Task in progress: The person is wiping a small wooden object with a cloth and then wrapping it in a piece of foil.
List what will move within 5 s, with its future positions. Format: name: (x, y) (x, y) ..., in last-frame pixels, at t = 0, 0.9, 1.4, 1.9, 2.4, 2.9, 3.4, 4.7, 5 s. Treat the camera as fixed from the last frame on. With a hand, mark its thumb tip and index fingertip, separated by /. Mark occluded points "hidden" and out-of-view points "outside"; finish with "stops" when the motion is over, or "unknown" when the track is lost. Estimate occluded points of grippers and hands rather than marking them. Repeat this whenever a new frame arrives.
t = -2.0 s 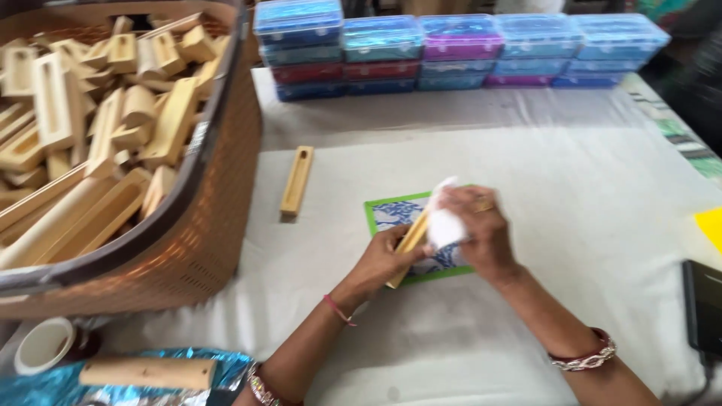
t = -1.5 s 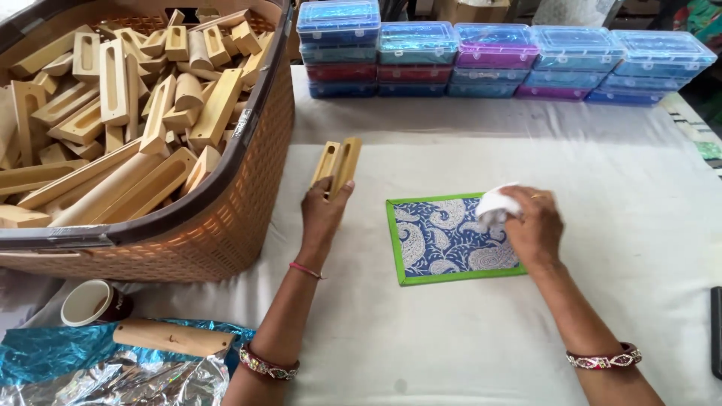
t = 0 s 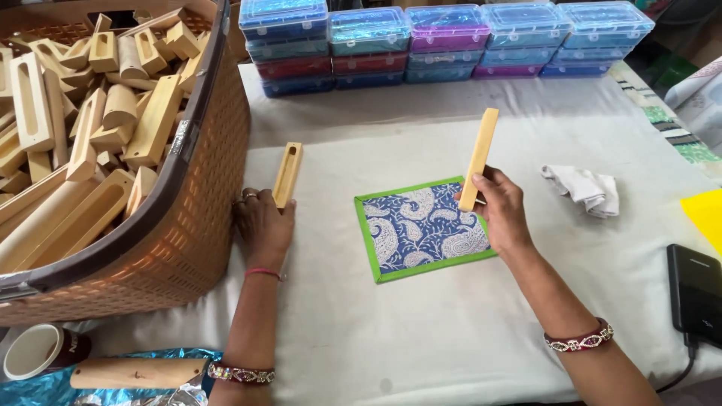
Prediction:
light wooden block: (478, 159) (431, 213) (428, 217) (429, 218) (428, 218) (440, 195) (437, 195) (420, 203) (420, 203)
slotted light wooden block: (288, 174) (416, 230) (420, 230) (421, 230) (422, 230) (435, 207) (433, 206) (419, 215) (419, 215)
left hand: (294, 204)/(268, 198) (387, 246)/(383, 200) (384, 242)/(386, 218) (384, 244)/(386, 218) (383, 243)/(386, 218) (401, 294)/(385, 204) (375, 264)/(352, 197) (353, 221)/(342, 214) (350, 213)/(338, 207)
right hand: (476, 177)/(467, 171) (450, 226)/(436, 202) (445, 233)/(432, 204) (444, 235)/(431, 205) (442, 234)/(430, 205) (452, 216)/(446, 187) (450, 216)/(445, 187) (481, 215)/(479, 217) (478, 215)/(475, 217)

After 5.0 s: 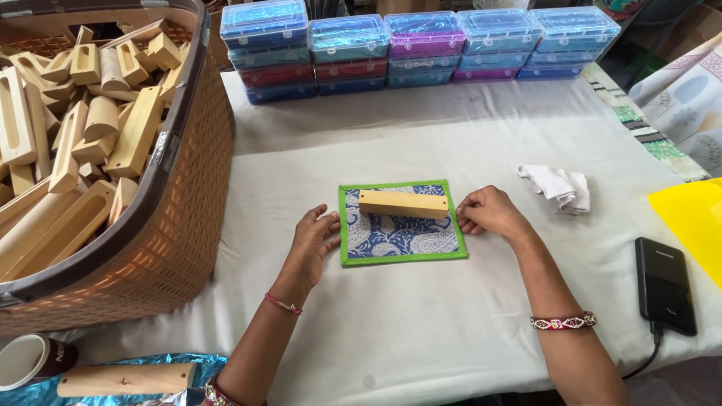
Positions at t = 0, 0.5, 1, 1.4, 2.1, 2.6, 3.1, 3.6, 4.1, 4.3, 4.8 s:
blue and silver foil sheet: (118, 398) (118, 398) (118, 398) (118, 398) (118, 398) outside outside outside (222, 351) (265, 297) (304, 300)
rounded slotted wooden holder: (126, 380) (126, 380) (126, 380) (126, 380) (126, 380) (107, 384) (64, 401) (16, 222) (41, 228) stops
left hand: (336, 213)/(324, 208) (335, 215)/(331, 208) (343, 217)/(338, 210) (351, 265)/(341, 234) outside outside outside outside outside (232, 375)/(219, 375) (338, 249)/(325, 244)
right hand: (463, 211)/(460, 214) (410, 218)/(404, 183) (411, 219)/(395, 194) (400, 221)/(398, 178) (156, 379)/(147, 356) (148, 394)/(134, 365) (109, 384)/(90, 375) (6, 232)/(6, 187) (283, 290)/(272, 266) (336, 278)/(325, 244) (360, 329)/(354, 243)

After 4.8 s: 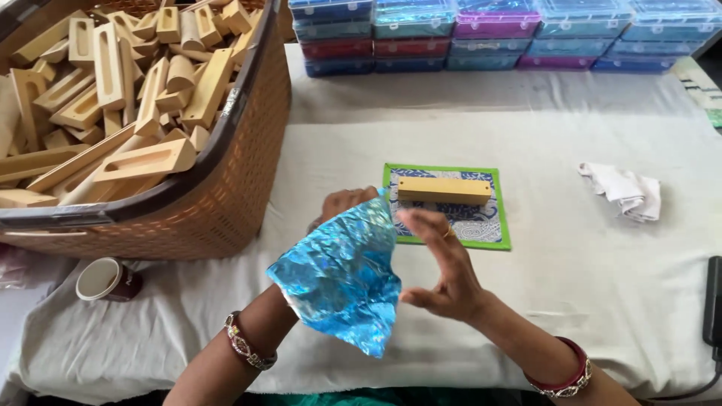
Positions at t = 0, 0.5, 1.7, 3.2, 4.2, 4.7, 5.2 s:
blue and silver foil sheet: (342, 274) (371, 276) (432, 260) (389, 274) (374, 284) (403, 267) (394, 256)
left hand: (382, 228)/(370, 222) (394, 238)/(382, 227) (345, 198)/(345, 202) (377, 205)/(383, 211) (396, 238)/(393, 212) (372, 211)/(381, 210) (359, 200)/(365, 199)
right hand: (400, 300)/(403, 217) (399, 266)/(391, 211) (490, 258)/(472, 253) (431, 238)/(427, 218) (423, 238)/(411, 221) (460, 198)/(461, 189) (432, 216)/(428, 205)

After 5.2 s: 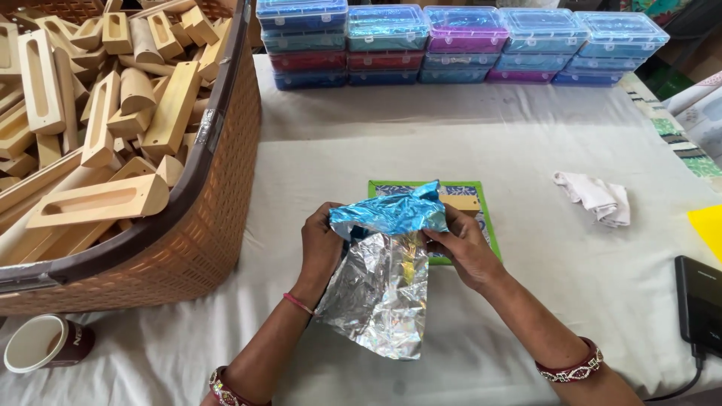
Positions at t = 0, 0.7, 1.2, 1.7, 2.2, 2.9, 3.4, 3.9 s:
blue and silver foil sheet: (384, 271) (403, 264) (400, 274) (396, 266) (389, 253) (401, 284) (411, 269) (406, 278)
left hand: (348, 216)/(354, 214) (336, 217)/(340, 214) (338, 228)/(341, 218) (326, 193)/(303, 174) (354, 262)/(325, 262) (338, 251)/(337, 209) (348, 235)/(345, 223) (344, 238)/(343, 220)
right hand: (427, 229)/(421, 218) (445, 212)/(448, 211) (413, 258)/(414, 251) (392, 280)/(392, 213) (390, 285)/(386, 220) (407, 255)/(411, 235) (429, 224)/(443, 180) (447, 244)/(438, 228)

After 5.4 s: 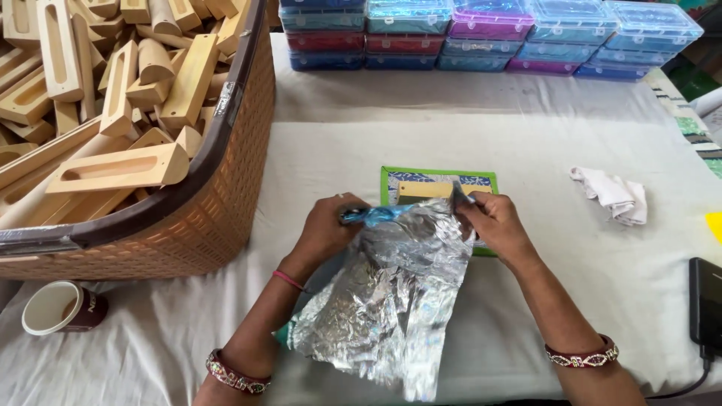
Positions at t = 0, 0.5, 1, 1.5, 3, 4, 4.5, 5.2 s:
light wooden block: (438, 189) (437, 192) (524, 180) (542, 191) stops
slotted light wooden block: hidden (434, 203) (519, 189) (536, 199) stops
blue and silver foil sheet: (389, 291) (382, 273) (389, 271) (391, 269) (390, 277) (404, 278) (409, 274) (403, 263)
left hand: (374, 224)/(375, 210) (343, 204)/(333, 211) (341, 215)/(340, 213) (345, 216)/(344, 210) (358, 201)/(362, 199) (402, 245)/(385, 206) (400, 247)/(378, 205) (402, 352)/(395, 300)
right hand: (458, 202)/(454, 212) (446, 211)/(436, 175) (526, 196)/(539, 165) (399, 221)/(393, 197) (394, 232)/(383, 215) (403, 213)/(398, 199) (409, 171)/(427, 151) (401, 157)/(407, 152)

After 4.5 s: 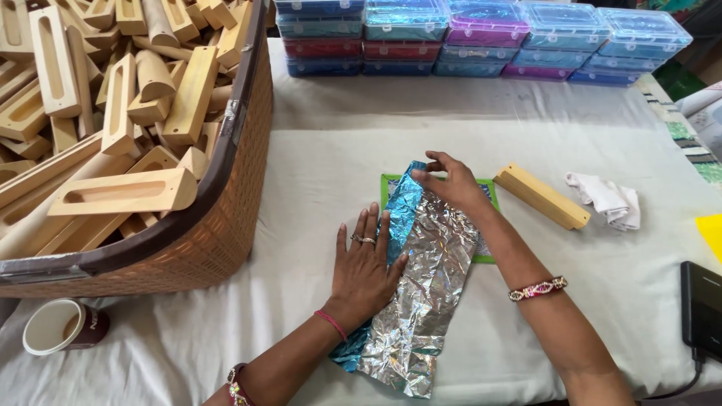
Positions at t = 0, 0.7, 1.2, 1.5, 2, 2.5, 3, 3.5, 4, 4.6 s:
light wooden block: (544, 195) (544, 195) (544, 195) (544, 195) (544, 195) (544, 195) (535, 191) (534, 190) (533, 190) (430, 176)
slotted light wooden block: (538, 204) (538, 204) (538, 204) (538, 204) (538, 204) (538, 204) (527, 198) (525, 196) (525, 197) (424, 185)
blue and silver foil sheet: (412, 280) (407, 269) (408, 257) (417, 258) (412, 263) (407, 270) (414, 267) (410, 260) (411, 266) (411, 277)
left hand: (405, 253)/(381, 211) (408, 360)/(400, 307) (426, 347)/(419, 298) (424, 351)/(417, 300) (420, 356)/(418, 320) (419, 203)/(418, 180) (430, 220)/(421, 190) (434, 222)/(426, 191) (443, 235)/(430, 194) (444, 233)/(428, 193)
right hand: (411, 175)/(428, 154) (402, 160)/(409, 155) (407, 178)/(407, 160) (369, 254)/(365, 213) (387, 230)/(397, 189) (399, 234)/(402, 195) (532, 200)/(544, 172) (534, 209)/(539, 182) (536, 211)/(540, 183) (439, 200)/(440, 164)

